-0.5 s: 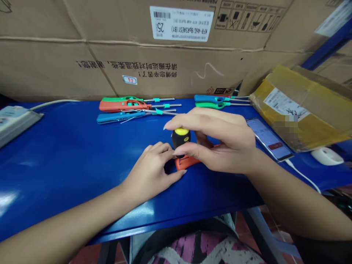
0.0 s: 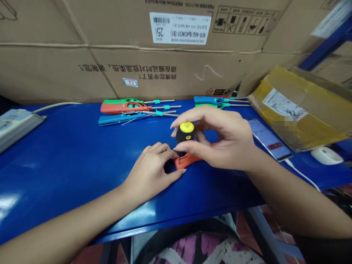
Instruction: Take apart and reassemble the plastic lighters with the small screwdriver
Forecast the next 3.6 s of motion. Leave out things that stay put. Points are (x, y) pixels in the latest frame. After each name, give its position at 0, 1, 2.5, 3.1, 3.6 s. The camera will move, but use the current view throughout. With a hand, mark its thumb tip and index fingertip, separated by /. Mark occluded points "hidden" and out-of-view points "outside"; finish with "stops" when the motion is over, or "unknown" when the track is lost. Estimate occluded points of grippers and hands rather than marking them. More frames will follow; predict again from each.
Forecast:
black and yellow screwdriver: (184, 139) (194, 126) stops
assembled orange lighter: (193, 158) (188, 162) (181, 150) (180, 150) (186, 131)
left hand: (183, 167)/(179, 162) (176, 171)/(185, 159) (179, 158)/(177, 159) (178, 157)/(176, 159) (176, 139)/(180, 132)
right hand: (176, 148)/(173, 131) (198, 125)/(193, 124) (198, 150)/(194, 152) (195, 150)/(193, 153) (207, 128)/(205, 124)

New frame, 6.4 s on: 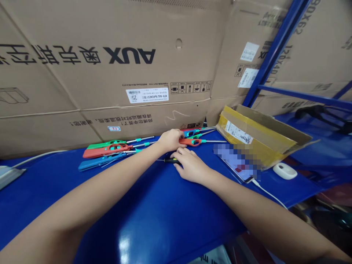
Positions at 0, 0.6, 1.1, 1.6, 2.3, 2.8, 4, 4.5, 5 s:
black and yellow screwdriver: (170, 160) (170, 161) (174, 165) (174, 165) (173, 161) (171, 159) (171, 160) (178, 157) (177, 152)
orange lighter cover half: hidden hidden hidden hidden (118, 149) (118, 149) (107, 155) (110, 158) (119, 202)
orange lighter body half: hidden hidden hidden hidden hidden hidden (104, 158) (104, 163) (110, 210)
metal lighter nozzle with wires: hidden hidden hidden hidden hidden hidden (137, 157) (139, 159) (149, 182)
turquoise lighter trigger: hidden hidden hidden hidden hidden hidden (104, 156) (107, 161) (119, 202)
right hand: (175, 164)/(171, 160) (175, 165)/(171, 160) (176, 170)/(176, 166) (177, 170)/(175, 166) (179, 166)/(178, 164) (177, 162)/(173, 159) (179, 162)/(175, 159) (185, 159)/(182, 157) (183, 155)/(181, 152)

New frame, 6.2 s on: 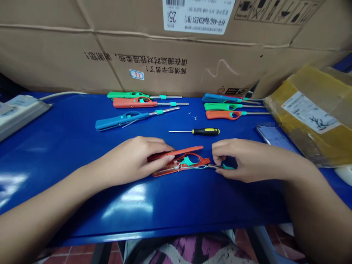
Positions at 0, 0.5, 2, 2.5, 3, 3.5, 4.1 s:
orange lighter cover half: (175, 152) (174, 143) (176, 142) (177, 142) (175, 141) (176, 139) (176, 136)
orange lighter body half: (180, 166) (183, 156) (183, 164) stops
metal lighter nozzle with wires: (225, 168) (228, 143) (225, 148) (226, 152) (226, 152) (226, 152) (217, 149)
turquoise lighter trigger: (188, 161) (186, 149) (194, 145) (199, 145) (208, 139) (205, 141) (200, 142)
clear lighter gas tank: (168, 167) (168, 159) (167, 153) (167, 151) stops
left hand: (173, 159)/(176, 159) (176, 169)/(174, 155) (175, 157)/(174, 153) (173, 154)/(178, 145) (169, 147)/(171, 141) (167, 145)/(172, 139) (169, 149)/(172, 136)
right hand: (221, 169)/(223, 169) (215, 146)/(218, 145) (205, 145)/(206, 145) (195, 148)/(196, 146) (208, 142)/(204, 141) (205, 143)/(198, 143) (215, 151)/(215, 151)

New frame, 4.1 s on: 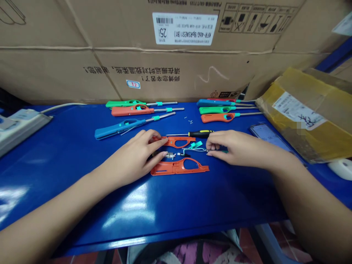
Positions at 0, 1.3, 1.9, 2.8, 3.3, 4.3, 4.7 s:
orange lighter body half: (179, 167) (184, 178) (178, 168) (182, 162) stops
metal lighter nozzle with wires: (212, 151) (217, 152) (222, 155) (219, 156) (214, 156) (207, 160) (218, 155)
left hand: (166, 154)/(169, 141) (169, 171)/(163, 176) (167, 166)/(173, 160) (173, 166)/(180, 165) (174, 166)/(180, 163) stops
right hand: (210, 153)/(211, 153) (204, 153)/(209, 150) (210, 163)/(210, 160) (207, 163)/(208, 162) (209, 157)/(208, 162) (212, 158)/(214, 165) (201, 157)/(207, 156)

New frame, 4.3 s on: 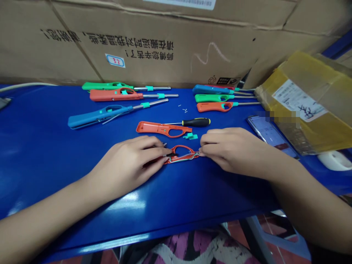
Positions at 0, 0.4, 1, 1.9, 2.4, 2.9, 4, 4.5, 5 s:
orange lighter body half: (175, 155) (175, 155) (172, 156) (170, 162) (170, 166) (171, 166) (179, 162) (177, 162) (180, 159)
metal lighter nozzle with wires: (201, 153) (214, 149) (222, 151) (222, 151) (222, 151) (222, 151) (222, 151) (222, 151) (216, 152)
turquoise lighter trigger: (191, 136) (191, 136) (190, 137) (183, 151) (181, 152) (184, 154) (191, 156) (188, 157) (188, 155)
left hand: (166, 159)/(171, 156) (165, 158)/(171, 154) (166, 155)/(174, 150) (168, 156)/(176, 150) (171, 158)/(178, 152) (173, 175)/(179, 154) (177, 169)/(188, 155) (174, 168)/(184, 155) (174, 167)/(183, 153)
right hand: (207, 151)/(209, 159) (195, 149)/(202, 149) (191, 138)/(190, 136) (185, 150)/(180, 149) (182, 152)/(179, 149) (183, 152)/(183, 151) (194, 153)/(192, 154) (188, 152)/(189, 154) (205, 157)/(201, 157)

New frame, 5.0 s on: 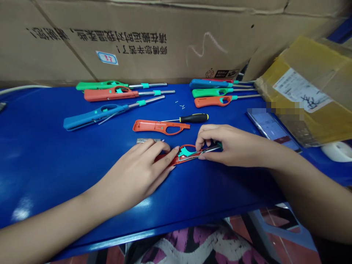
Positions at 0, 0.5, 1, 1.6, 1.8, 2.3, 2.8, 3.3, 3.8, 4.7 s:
orange lighter body half: (178, 157) (177, 157) (177, 157) (177, 159) (176, 159) (176, 158) (174, 158) (172, 160) (169, 155) (171, 153)
metal lighter nozzle with wires: (213, 148) (212, 146) (211, 148) (206, 154) (205, 154) (211, 153) (209, 153) (212, 150) (214, 147) (207, 147)
turquoise lighter trigger: (186, 153) (185, 153) (184, 153) (185, 155) (184, 155) (185, 155) (183, 156) (181, 160) (178, 154) (180, 150)
left hand: (172, 166)/(180, 151) (172, 167)/(179, 151) (173, 167)/(180, 151) (173, 166)/(180, 153) (173, 167)/(180, 155) (170, 165)/(181, 151) (173, 166)/(179, 152) (175, 164)/(174, 162) (175, 162)/(176, 149) (169, 161)/(177, 150)
right hand: (203, 154)/(199, 154) (194, 153)/(204, 155) (193, 154)/(193, 159) (192, 157)/(195, 162) (191, 156)/(196, 161) (193, 143)/(193, 142) (191, 161)/(191, 155) (188, 162)/(181, 161) (183, 158)/(181, 152) (195, 151)/(195, 153)

